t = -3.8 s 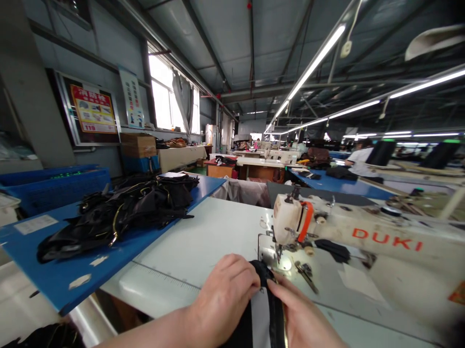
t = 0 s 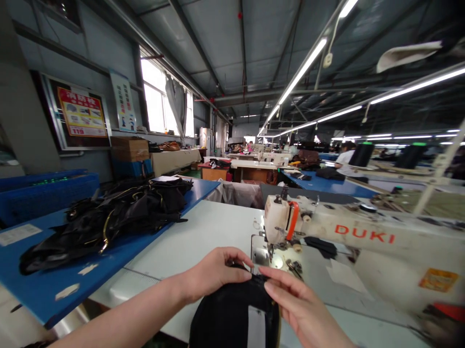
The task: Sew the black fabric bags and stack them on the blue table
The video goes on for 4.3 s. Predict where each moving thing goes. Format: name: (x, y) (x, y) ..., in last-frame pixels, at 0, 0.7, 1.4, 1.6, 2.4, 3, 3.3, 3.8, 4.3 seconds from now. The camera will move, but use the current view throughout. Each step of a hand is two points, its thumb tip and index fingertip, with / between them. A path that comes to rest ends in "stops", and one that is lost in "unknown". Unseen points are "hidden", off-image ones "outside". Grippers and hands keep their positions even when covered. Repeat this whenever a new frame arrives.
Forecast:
black fabric zipper bag: (236, 314) (234, 296) (236, 293) (238, 287) (223, 316) outside outside (241, 339) (229, 280)
left hand: (252, 279)/(252, 270) (248, 243)/(249, 235) (238, 245)/(244, 243) (257, 323)/(255, 269) (236, 274)/(236, 281) outside/(247, 337) outside/(250, 343) (254, 333)/(254, 323) (211, 257)/(225, 265)
right hand: (267, 280)/(261, 270) (260, 273)/(260, 266) (261, 266)/(262, 261) (258, 263)/(261, 253) (259, 277)/(245, 254) outside/(260, 338) (268, 347)/(266, 344) (252, 292)/(247, 288) (211, 333)/(206, 322)

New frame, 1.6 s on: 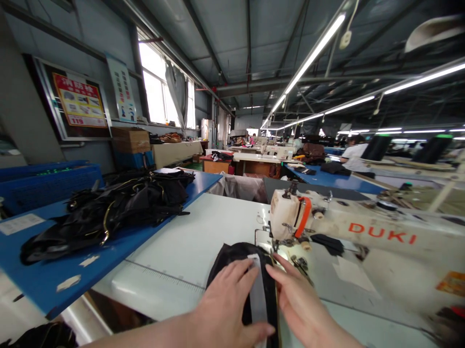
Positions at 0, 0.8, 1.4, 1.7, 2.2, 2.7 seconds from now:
black fabric zipper bag: (243, 285) (229, 319) outside outside (249, 344) (235, 279)
left hand: (264, 324)/(261, 267) (243, 275)/(243, 281) outside/(256, 344) outside (265, 342)/(263, 328) (215, 254)/(230, 262)
right hand: (266, 261)/(268, 250) (268, 278)/(252, 253) outside/(270, 345) outside (260, 293)/(255, 289) (216, 336)/(210, 323)

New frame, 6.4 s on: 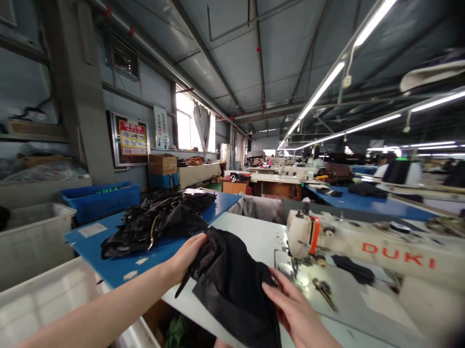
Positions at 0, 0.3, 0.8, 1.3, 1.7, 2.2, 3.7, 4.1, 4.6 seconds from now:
black fabric zipper bag: (234, 285) (260, 305) (266, 310) (269, 311) (265, 304) (275, 321) (239, 318) (264, 316) (267, 319)
right hand: (267, 278)/(263, 267) (287, 289)/(282, 278) (305, 334)/(295, 289) (320, 336)/(304, 294) (311, 313)/(299, 283) (300, 271)/(292, 263) (269, 292)/(268, 290) (285, 282)/(276, 282) (292, 282)/(283, 285)

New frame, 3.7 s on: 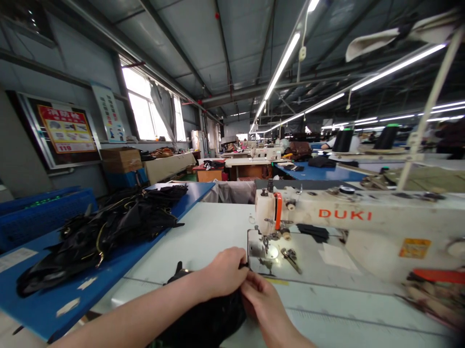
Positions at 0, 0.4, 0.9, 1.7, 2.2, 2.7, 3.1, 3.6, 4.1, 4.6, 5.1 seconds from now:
black fabric zipper bag: (207, 317) (233, 307) (237, 307) (236, 294) (237, 287) (240, 282) (239, 279) (239, 281) (237, 278) (232, 278) (233, 281)
small white label: hidden hidden hidden hidden hidden hidden (330, 251) (332, 252) (319, 258) (265, 260) (266, 260)
left hand: (244, 268)/(243, 269) (251, 258)/(248, 266) (256, 261)/(262, 260) (255, 260)/(256, 251) (258, 254)/(255, 250) (260, 255)/(259, 250) (258, 250)/(257, 248) (258, 250)/(255, 248) (258, 249)/(255, 246) (255, 251)/(252, 246) (256, 256)/(254, 251)
right hand: (238, 279)/(238, 276) (254, 264)/(246, 265) (261, 262)/(253, 266) (261, 256)/(259, 268) (264, 261)/(264, 268) (286, 268)/(286, 272) (342, 263)/(335, 262) (343, 258)/(345, 265) (331, 262)/(323, 259) (267, 265)/(263, 273) (278, 270)/(266, 272)

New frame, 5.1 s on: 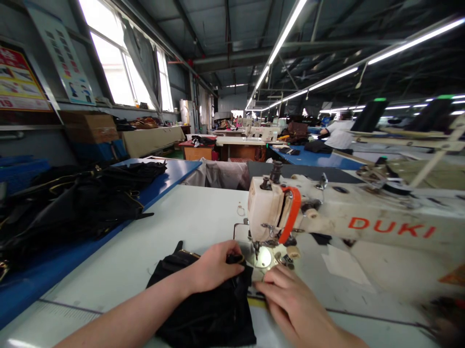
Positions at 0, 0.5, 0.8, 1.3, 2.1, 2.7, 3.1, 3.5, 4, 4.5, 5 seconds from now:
black fabric zipper bag: (207, 305) (209, 305) (210, 307) (212, 313) (211, 313) (208, 313) (212, 288) (214, 273) (214, 271) (214, 267) (216, 265)
left hand: (242, 268)/(240, 260) (246, 274)/(250, 266) (246, 273)/(249, 265) (245, 272)/(249, 265) (245, 271)/(246, 263) (244, 288)/(257, 286) (245, 275)/(261, 270) (245, 265)/(262, 263) (245, 265)/(261, 261) (246, 261)/(262, 256) (247, 258)/(261, 253)
right hand: (272, 293)/(255, 294) (278, 295)/(261, 305) (273, 295)/(257, 301) (270, 295)/(259, 302) (270, 294)/(257, 296) (269, 295)/(258, 295) (270, 278)/(259, 278) (270, 272)/(259, 268) (272, 275)/(261, 273) (272, 276)/(263, 274) (274, 276)/(265, 275)

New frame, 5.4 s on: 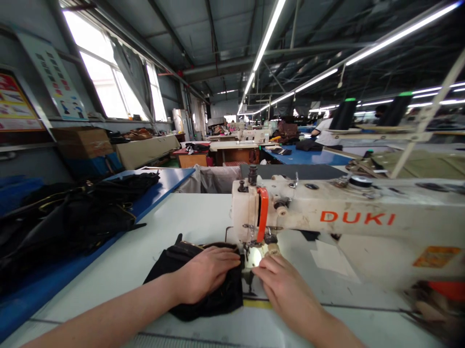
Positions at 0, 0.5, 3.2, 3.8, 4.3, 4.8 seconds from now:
black fabric zipper bag: (198, 281) (176, 327) (155, 339) (163, 296) (176, 285) (181, 280)
left hand: (229, 273)/(247, 266) outside/(188, 319) (242, 313)/(249, 307) (203, 305)/(217, 312) (221, 310)/(239, 297) (219, 292)/(237, 286)
right hand: (263, 277)/(253, 279) (263, 285)/(248, 288) (220, 301)/(224, 304) (224, 302)/(224, 293) unknown

